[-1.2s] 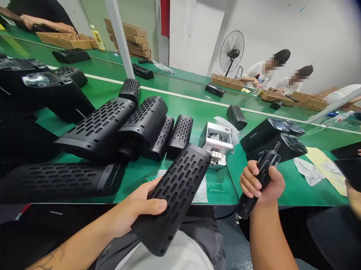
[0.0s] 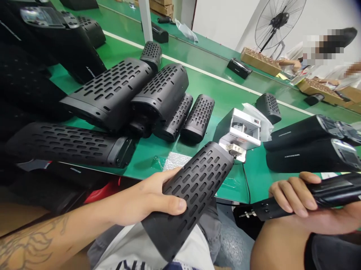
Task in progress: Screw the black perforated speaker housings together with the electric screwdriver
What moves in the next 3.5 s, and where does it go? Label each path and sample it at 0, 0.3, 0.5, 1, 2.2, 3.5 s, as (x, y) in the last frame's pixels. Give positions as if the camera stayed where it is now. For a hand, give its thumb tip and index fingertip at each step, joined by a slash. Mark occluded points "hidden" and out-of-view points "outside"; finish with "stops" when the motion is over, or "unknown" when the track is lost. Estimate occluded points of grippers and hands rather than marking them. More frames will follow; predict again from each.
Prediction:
black electric screwdriver: (310, 197) (308, 193) (316, 176) (289, 141) (294, 194) (291, 155)
black perforated speaker housing: (189, 199) (191, 192) (190, 186) (189, 174) (192, 166) (187, 170)
left hand: (191, 207)/(200, 184) (194, 201)/(200, 176) (184, 209)/(195, 168) (180, 177)/(193, 156) (178, 163)/(187, 154) (166, 179)/(168, 151)
right hand: outside/(308, 183) outside/(314, 178) outside/(327, 163) (318, 148)/(270, 139) (351, 240)/(260, 182) outside/(283, 148)

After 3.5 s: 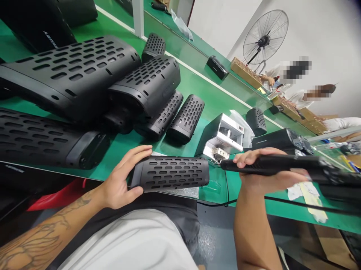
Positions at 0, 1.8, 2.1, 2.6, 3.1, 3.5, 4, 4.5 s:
black electric screwdriver: (271, 164) (294, 168) (265, 152) (286, 207) hidden hidden hidden hidden
black perforated speaker housing: (170, 173) (171, 174) (170, 173) (173, 172) (168, 173) (165, 172) (166, 172) (164, 184)
left hand: (145, 183)/(151, 152) (148, 189)/(150, 152) (148, 186)/(150, 154) (151, 189)/(151, 153) (154, 191)/(152, 152) (156, 194)/(154, 153) (156, 195)/(156, 152) (154, 211)/(134, 180)
right hand: (335, 190)/(264, 157) (359, 205)/(277, 159) (293, 160)/(252, 147) outside/(285, 187) unknown

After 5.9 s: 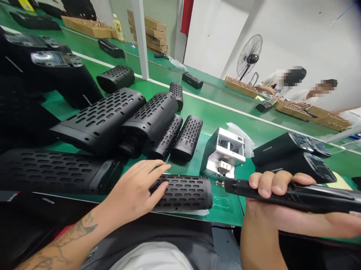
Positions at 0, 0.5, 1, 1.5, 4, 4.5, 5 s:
black electric screwdriver: (293, 195) (268, 161) (266, 167) hidden (265, 230) (257, 165) (255, 240)
black perforated speaker housing: (178, 192) (177, 193) (181, 184) (175, 196) (173, 192) (178, 194) (178, 192)
left hand: (163, 180)/(170, 168) (150, 177)/(156, 179) (135, 176)/(153, 180) (141, 208)/(141, 171) (156, 207)/(151, 174) (161, 212)/(152, 174) (160, 209)/(154, 173)
right hand: outside/(299, 180) (297, 157)/(282, 156) (283, 166)/(276, 159) unknown

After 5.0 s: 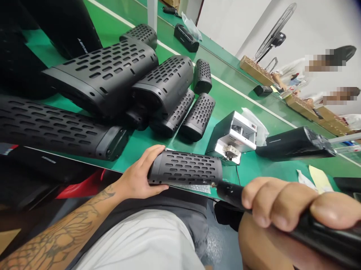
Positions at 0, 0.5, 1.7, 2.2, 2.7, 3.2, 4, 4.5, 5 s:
black electric screwdriver: (296, 221) (262, 215) (287, 194) (280, 157) (300, 168) (283, 152) (276, 153) (287, 243) hidden
left hand: (165, 181)/(163, 147) (167, 184)/(164, 148) (167, 185)/(164, 151) (165, 187)/(162, 151) (150, 183)/(156, 150) (163, 185)/(160, 152) (167, 182)/(164, 150) (167, 185)/(166, 150) (169, 186)/(167, 152)
right hand: (352, 229)/(314, 216) (259, 220)/(236, 204) (338, 195)/(292, 174) (325, 169)/(267, 151) outside/(288, 156) (315, 160)/(269, 148) (305, 152)/(267, 145) (359, 267)/(300, 224) unknown

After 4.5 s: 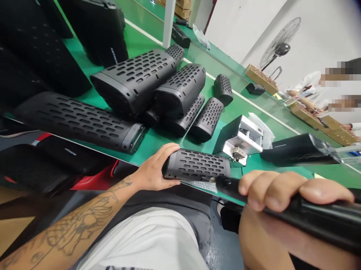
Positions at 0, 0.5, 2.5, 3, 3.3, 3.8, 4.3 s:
black electric screwdriver: (296, 211) (229, 190) hidden hidden hidden (302, 162) (295, 149)
black perforated speaker housing: (196, 166) (190, 166) (265, 97) (262, 112) stops
black perforated speaker housing: (223, 89) (223, 89) (223, 89) (226, 97) (231, 98) (246, 75) (189, 169)
left hand: (178, 180)/(180, 147) (180, 181)/(181, 148) (274, 99)/(263, 91) (248, 96)/(242, 92) (244, 94)/(236, 95) (302, 35)/(268, 62) (187, 185)/(203, 154)

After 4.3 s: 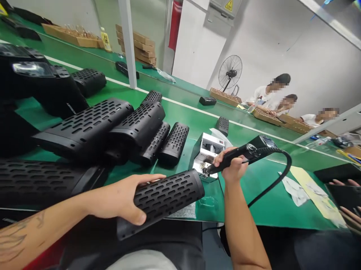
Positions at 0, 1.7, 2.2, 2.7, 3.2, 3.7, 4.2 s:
black electric screwdriver: (237, 157) hidden (227, 200) (217, 191) (224, 190) (237, 186) (231, 160)
black perforated speaker housing: (162, 200) (165, 194) (165, 196) (168, 195) (165, 196) (165, 198) (166, 195)
left hand: (145, 223)/(170, 180) (142, 199)/(147, 182) (141, 209)/(141, 183) (144, 212)/(142, 183) (143, 209)/(142, 182) (143, 210)/(143, 182) (146, 212)/(144, 179)

